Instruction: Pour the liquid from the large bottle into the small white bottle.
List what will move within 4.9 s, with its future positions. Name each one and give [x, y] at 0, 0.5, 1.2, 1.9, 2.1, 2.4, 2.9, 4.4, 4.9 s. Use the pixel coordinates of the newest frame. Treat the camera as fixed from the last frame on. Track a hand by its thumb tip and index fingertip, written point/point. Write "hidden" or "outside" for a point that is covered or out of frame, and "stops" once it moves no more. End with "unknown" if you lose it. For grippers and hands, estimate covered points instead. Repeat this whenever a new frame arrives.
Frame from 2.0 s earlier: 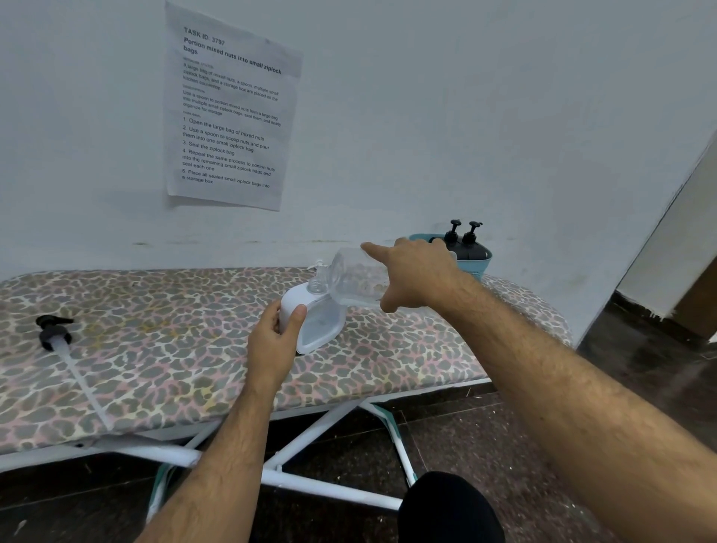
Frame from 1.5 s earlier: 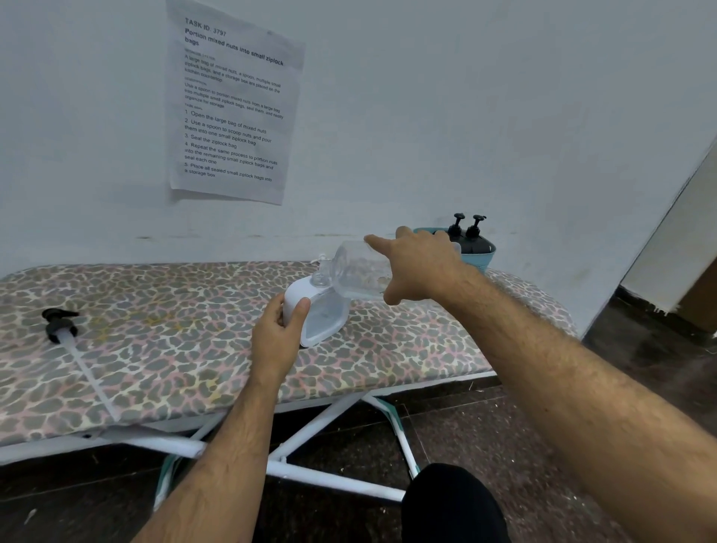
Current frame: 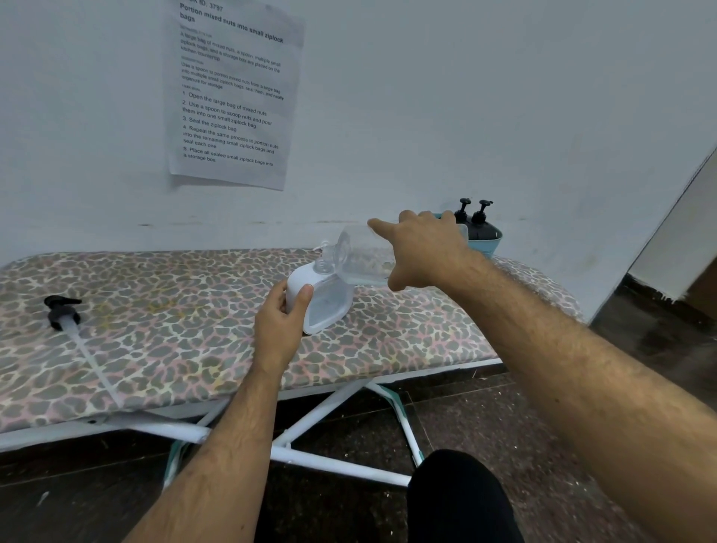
right hand: [390, 275]/[372, 219] [393, 272]/[373, 216] [393, 267]/[372, 216] [393, 264]/[372, 217] [393, 263]/[372, 216] [393, 261]/[372, 216] [396, 260]/[374, 217] [394, 250]/[371, 210] [393, 250]/[369, 207]

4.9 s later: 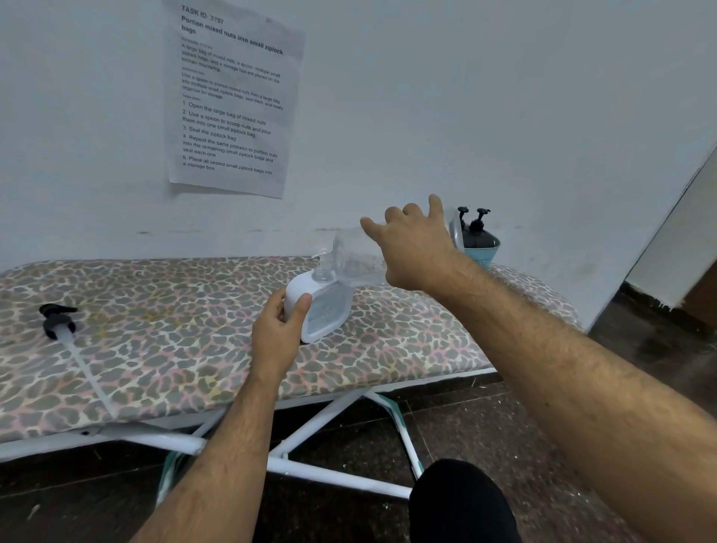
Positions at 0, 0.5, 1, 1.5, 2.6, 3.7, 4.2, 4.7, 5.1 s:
large clear plastic bottle: [390, 250] [389, 248] [388, 246] [387, 244] [386, 241] [384, 235] [383, 232] [382, 227] [379, 224]
right hand: [391, 258]/[367, 215] [392, 257]/[366, 214] [391, 259]/[365, 217] [389, 260]/[363, 216] [391, 251]/[363, 217] [388, 246]/[358, 211] [387, 242]/[354, 207] [381, 238]/[350, 205] [377, 235]/[346, 204]

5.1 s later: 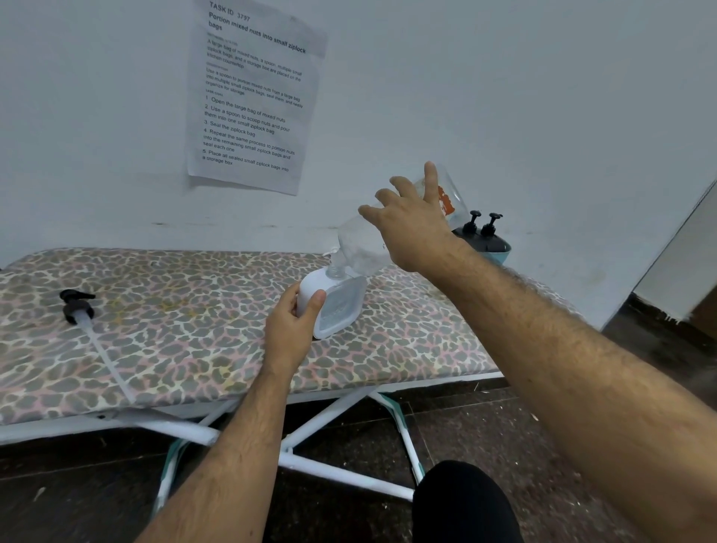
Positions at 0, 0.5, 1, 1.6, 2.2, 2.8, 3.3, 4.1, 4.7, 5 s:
large clear plastic bottle: [395, 224] [393, 221] [391, 217] [385, 212] [380, 207] [373, 201] [367, 199] [362, 198] stops
right hand: [394, 235]/[364, 203] [392, 230]/[362, 202] [392, 228]/[358, 202] [392, 227]/[352, 200] [383, 215]/[341, 200] [370, 213]/[332, 200] [368, 212]/[328, 199] [360, 209]/[328, 202] stops

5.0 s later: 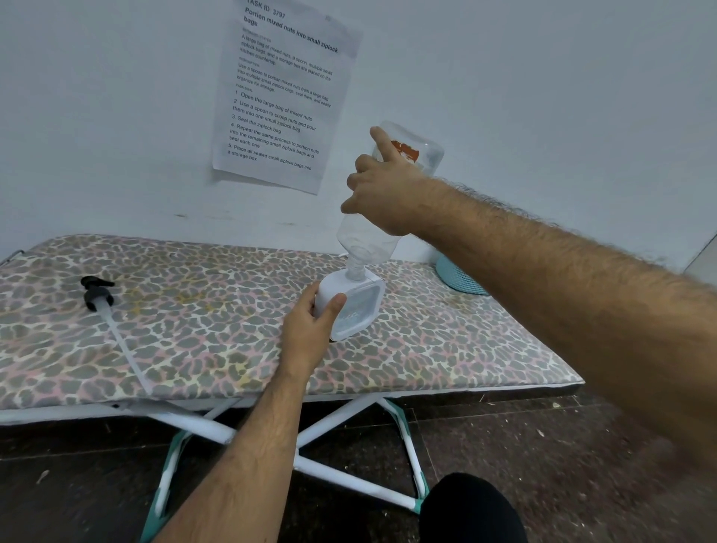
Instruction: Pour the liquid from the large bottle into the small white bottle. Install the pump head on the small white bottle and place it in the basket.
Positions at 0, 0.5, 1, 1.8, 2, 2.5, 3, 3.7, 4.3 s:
large clear plastic bottle: [387, 198] [389, 200] [414, 226] [427, 282] [450, 280] [480, 289] [481, 289] [487, 284] [487, 284]
left hand: [342, 291]/[328, 280] [342, 292]/[331, 282] [341, 293]/[327, 280] [356, 298]/[331, 277] [353, 294]/[330, 277] [348, 293]/[336, 277] [346, 294]/[320, 272] [347, 291]/[333, 274] [328, 282]/[327, 282]
right hand: [382, 209]/[352, 204] [387, 210]/[353, 204] [422, 225]/[378, 203] [419, 305]/[439, 247] [436, 293]/[476, 256] [457, 300]/[501, 277] [454, 306]/[502, 290] [400, 286]/[401, 287] [364, 250]/[368, 256]

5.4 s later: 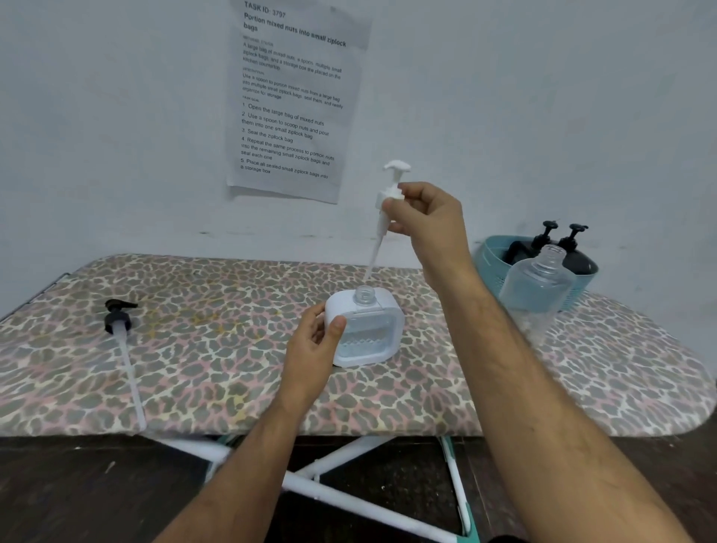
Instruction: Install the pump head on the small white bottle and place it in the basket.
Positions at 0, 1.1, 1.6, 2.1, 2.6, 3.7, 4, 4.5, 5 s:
white pump head: [390, 198] [369, 284] stops
right hand: [385, 207]/[388, 197] [367, 293]/[366, 279] [356, 298]/[374, 286] [351, 290]/[380, 292] [357, 295]/[370, 260] [359, 294]/[380, 244] [368, 289]/[377, 243] [352, 292]/[376, 247] [363, 296]/[381, 243]

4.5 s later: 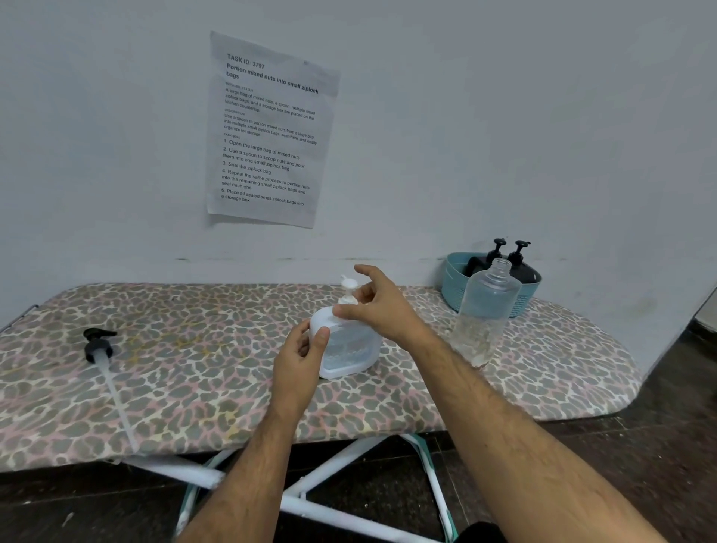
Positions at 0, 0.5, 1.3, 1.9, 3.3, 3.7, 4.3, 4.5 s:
small white square bottle: [346, 343] [346, 343] [345, 342] [345, 344] [433, 226] [470, 233] [475, 257] [473, 263]
white pump head: [348, 298] [348, 301] [348, 301] [348, 300] [440, 178] [478, 197] [481, 231] [477, 239]
left hand: [327, 327]/[319, 318] [329, 323]/[316, 318] [327, 330]/[317, 320] [328, 330]/[319, 322] [401, 190]/[421, 194] [447, 201]/[449, 208] [465, 230]/[463, 235] [463, 240]/[460, 244]
right hand: [334, 307]/[353, 266] [344, 310]/[357, 262] [338, 311]/[355, 261] [338, 306]/[356, 281] [456, 224]/[457, 209] [481, 232]/[491, 220] [470, 255]/[493, 250] [467, 263]/[488, 258]

